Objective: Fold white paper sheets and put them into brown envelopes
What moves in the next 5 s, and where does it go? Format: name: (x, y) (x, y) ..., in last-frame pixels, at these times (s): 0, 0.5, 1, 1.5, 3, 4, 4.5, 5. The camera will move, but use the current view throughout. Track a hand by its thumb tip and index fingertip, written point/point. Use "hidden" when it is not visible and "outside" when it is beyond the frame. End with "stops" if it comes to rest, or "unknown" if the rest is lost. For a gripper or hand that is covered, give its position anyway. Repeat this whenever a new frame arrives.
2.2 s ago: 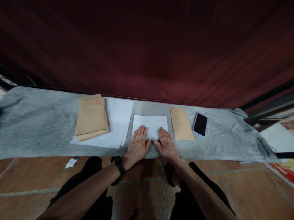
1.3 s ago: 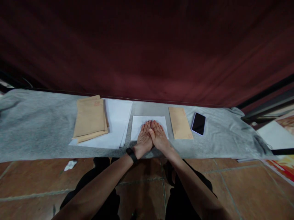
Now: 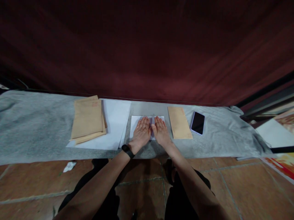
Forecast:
left hand: (149, 129)/(148, 119) (145, 126)/(144, 118) (142, 126)/(137, 118) (150, 139)/(151, 128) (145, 135)/(144, 124) (141, 133)/(139, 124) (149, 131)/(150, 122) (146, 126)/(145, 118)
right hand: (153, 126)/(155, 119) (151, 125)/(155, 118) (157, 125)/(162, 118) (150, 136)/(151, 126) (157, 138)/(159, 127) (158, 140)/(162, 129) (151, 130)/(151, 122) (153, 126)/(156, 118)

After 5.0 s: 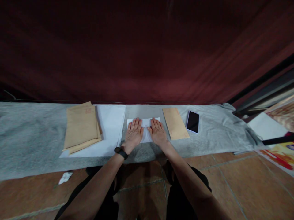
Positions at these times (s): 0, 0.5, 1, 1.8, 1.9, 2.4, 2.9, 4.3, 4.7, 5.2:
left hand: (142, 129)/(141, 120) (139, 129)/(136, 121) (140, 130)/(138, 122) (140, 135)/(138, 127) (141, 138)/(139, 129) (139, 146)/(133, 136) (133, 136)/(131, 128) (141, 144)/(138, 133) (146, 144)/(145, 133) (151, 145)/(147, 132)
right hand: (149, 128)/(151, 121) (153, 130)/(157, 122) (147, 139)/(148, 129) (147, 138)/(148, 129) (147, 138)/(148, 129) (151, 138)/(154, 128) (153, 138)/(157, 129) (154, 137)/(158, 127) (159, 131)/(163, 126) (159, 130)/(160, 132)

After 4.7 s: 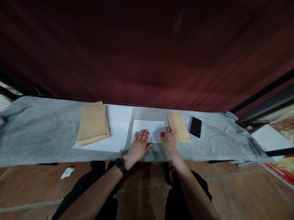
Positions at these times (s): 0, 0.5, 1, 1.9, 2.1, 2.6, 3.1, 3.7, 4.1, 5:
left hand: (150, 144)/(149, 134) (154, 145)/(151, 132) (147, 135)/(151, 123) (134, 129)/(130, 121) (134, 133)/(134, 124) (133, 136)/(138, 127) (137, 136)/(139, 131) (155, 136)/(154, 128) (151, 135)/(150, 127) (147, 136)/(145, 127)
right hand: (163, 133)/(167, 128) (163, 132)/(163, 134) (169, 124)/(164, 125) (160, 132)/(160, 132) (161, 132)/(161, 132) (162, 133)/(163, 125) (149, 140)/(148, 132) (152, 142)/(149, 133) (153, 140)/(154, 131) (153, 139)/(155, 130)

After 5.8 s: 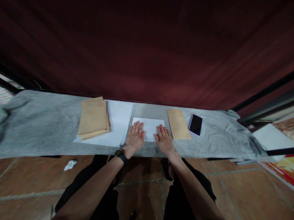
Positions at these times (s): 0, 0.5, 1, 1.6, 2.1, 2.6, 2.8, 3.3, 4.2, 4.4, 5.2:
left hand: (143, 133)/(142, 124) (145, 132)/(143, 123) (146, 131)/(145, 123) (149, 129)/(151, 120) (147, 128)/(146, 120) (144, 129)/(141, 121) (145, 129)/(141, 120) (152, 139)/(152, 128) (144, 136)/(141, 126) (147, 137)/(146, 127) (146, 134)/(143, 125)
right hand: (156, 135)/(158, 127) (158, 133)/(159, 125) (153, 132)/(155, 124) (150, 126)/(150, 120) (152, 128)/(155, 120) (156, 131)/(161, 123) (157, 131)/(163, 123) (153, 139)/(154, 129) (159, 139)/(162, 129) (156, 137)/(157, 127) (156, 129)/(158, 122)

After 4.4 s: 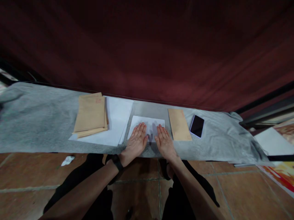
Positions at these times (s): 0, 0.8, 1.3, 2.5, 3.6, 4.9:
folded white paper sheet: (147, 129) (147, 129) (147, 129) (148, 129) (153, 115) (149, 122)
left hand: (146, 137)/(146, 126) (145, 134)/(142, 124) (144, 130)/(144, 120) (136, 129)/(135, 118) (137, 119)/(135, 116) (139, 131)/(140, 127)
right hand: (156, 138)/(157, 127) (156, 129)/(158, 122) (149, 128)/(152, 120) (148, 142)/(150, 130) (163, 125)/(160, 119) unknown

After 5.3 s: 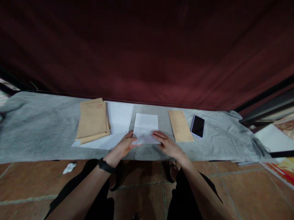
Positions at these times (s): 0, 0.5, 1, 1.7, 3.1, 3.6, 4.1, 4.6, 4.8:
folded white paper sheet: (146, 130) (146, 135) (149, 135) stops
left hand: (140, 139)/(140, 134) (153, 140)/(154, 141) (157, 137)/(159, 132) (146, 128)/(147, 121) (140, 149)/(148, 142) (138, 150)/(148, 143) (140, 149)/(148, 144) (143, 144)/(143, 145) (142, 148)/(144, 144)
right hand: (161, 144)/(151, 136) (160, 148)/(149, 144) (158, 148)/(152, 143) (159, 149)/(153, 142) (164, 146)/(155, 139) (165, 146)/(157, 142) (157, 140)/(155, 131) (162, 144)/(156, 143) (161, 144)/(158, 144)

